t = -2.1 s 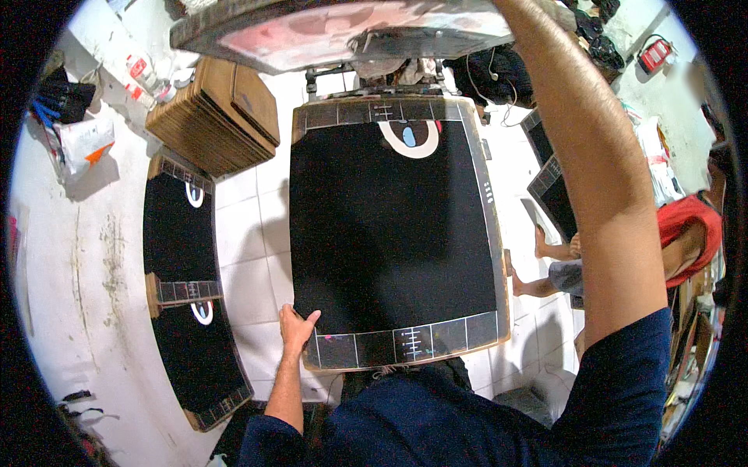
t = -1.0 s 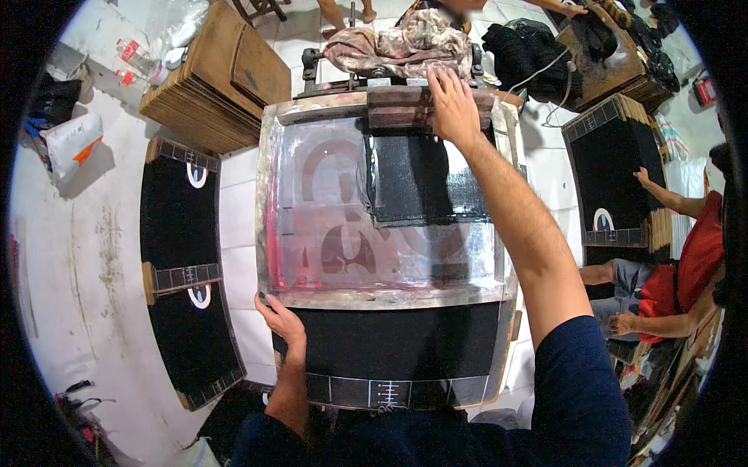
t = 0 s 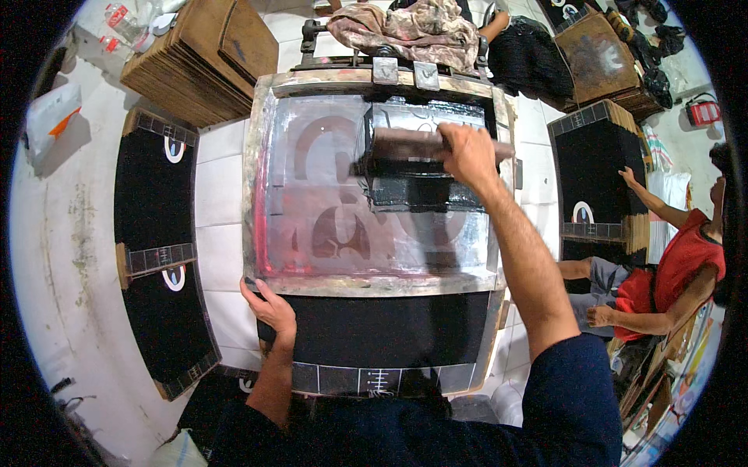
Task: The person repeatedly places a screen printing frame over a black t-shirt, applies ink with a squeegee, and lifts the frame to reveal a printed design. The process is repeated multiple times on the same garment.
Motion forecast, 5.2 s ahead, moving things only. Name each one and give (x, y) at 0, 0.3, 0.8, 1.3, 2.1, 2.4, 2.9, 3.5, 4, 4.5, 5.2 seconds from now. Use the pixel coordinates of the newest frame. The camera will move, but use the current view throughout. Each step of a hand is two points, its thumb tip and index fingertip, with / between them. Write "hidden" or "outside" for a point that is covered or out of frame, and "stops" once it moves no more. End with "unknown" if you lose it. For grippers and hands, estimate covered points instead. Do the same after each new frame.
wooden screen printing frame: (374, 187) (372, 190) (378, 187) (374, 188) (377, 187) (340, 195) outside (447, 3) outside outside (356, 8)
wooden squeegee: (438, 146) (435, 99) (444, 205) (456, 177) (461, 114) stops
board with black printed fabric: hidden hidden hidden hidden hidden hidden hidden hidden (173, 326) (145, 329) (374, 262)
left hand: (257, 281)/(242, 277) (254, 283)/(240, 280) (294, 284)/(241, 269) (282, 290)/(240, 270) (286, 291)/(227, 269) (197, 267)/(171, 244) (328, 347)/(327, 343) (315, 345)/(313, 338) (158, 372)/(160, 372) (129, 423)/(134, 417) (284, 334)/(268, 326)
right hand: (449, 153)/(441, 137) (439, 108)/(437, 90) (451, 195)/(445, 186) (456, 169)/(453, 148) (440, 215)/(456, 192) (517, 207)/(541, 180) unknown

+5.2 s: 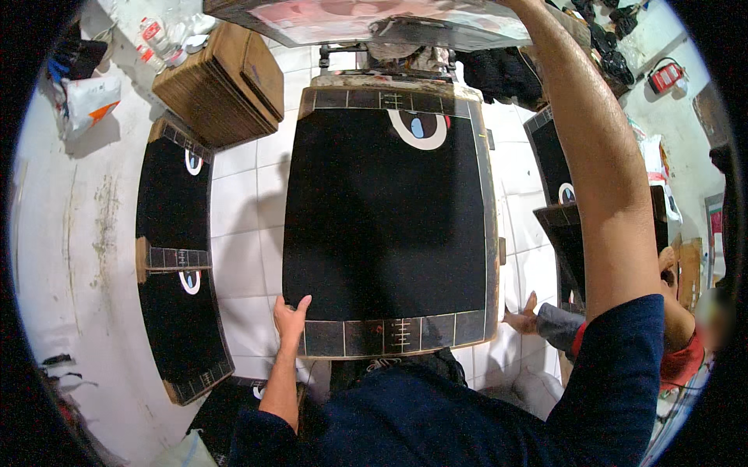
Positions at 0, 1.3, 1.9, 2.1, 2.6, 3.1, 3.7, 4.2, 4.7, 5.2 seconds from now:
wooden screen printing frame: (374, 21) (395, 144) (356, 180) (356, 180) (356, 180) (356, 180) (356, 180) (356, 180) (356, 180) (389, 138)
wooden squeegee: (431, 61) (431, 61) (431, 61) (431, 61) (431, 61) (431, 61) (431, 61) (431, 61) (431, 61) (418, 78)
board with black printed fabric: (388, 222) (401, 260) stops
left hand: (309, 298)/(293, 295) (290, 206)/(311, 205) (310, 339)/(305, 340) (281, 426)/(280, 426) outside outside outside outside (258, 348)/(246, 343) (329, 248)/(274, 240)
right hand: outside (440, 188)/(446, 173) (381, 230)/(368, 223) (320, 282)/(307, 278) (301, 398)/(291, 394) (295, 387)/(288, 385) (287, 391)/(281, 388) (298, 384)/(290, 378) (356, 305)/(350, 295) (437, 99)/(445, 73)

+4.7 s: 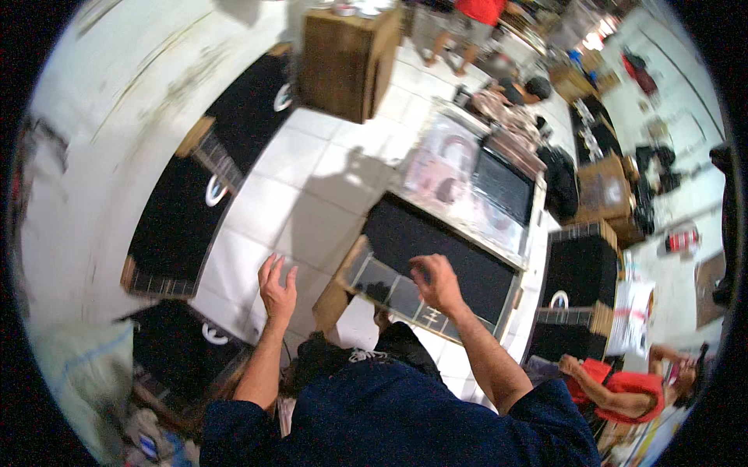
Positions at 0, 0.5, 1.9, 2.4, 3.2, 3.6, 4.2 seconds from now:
wooden screen printing frame: (473, 187) (496, 174) (494, 173) (495, 172) stops
wooden squeegee: (514, 154) (511, 156) (510, 168) (510, 170) (509, 164) (500, 209) (510, 192)
left hand: (293, 271)/(283, 260) (402, 226)/(363, 193) (395, 228)/(365, 193) (396, 227)/(368, 191) (398, 226)/(369, 192) (395, 228)/(367, 191) (395, 215)/(369, 184)
right hand: (417, 274)/(417, 264) (521, 171)/(536, 158) (511, 173)/(516, 165) (513, 172)/(518, 165) (513, 167)/(515, 156) (509, 208)/(508, 198) (514, 195)/(517, 183)

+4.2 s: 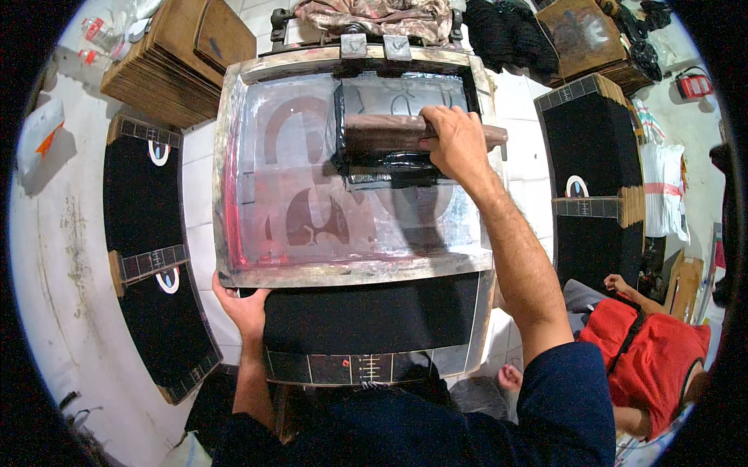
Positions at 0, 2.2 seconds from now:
wooden screen printing frame: (353, 169) outside
left hand: (268, 280)/(220, 265) (258, 334)/(256, 334)

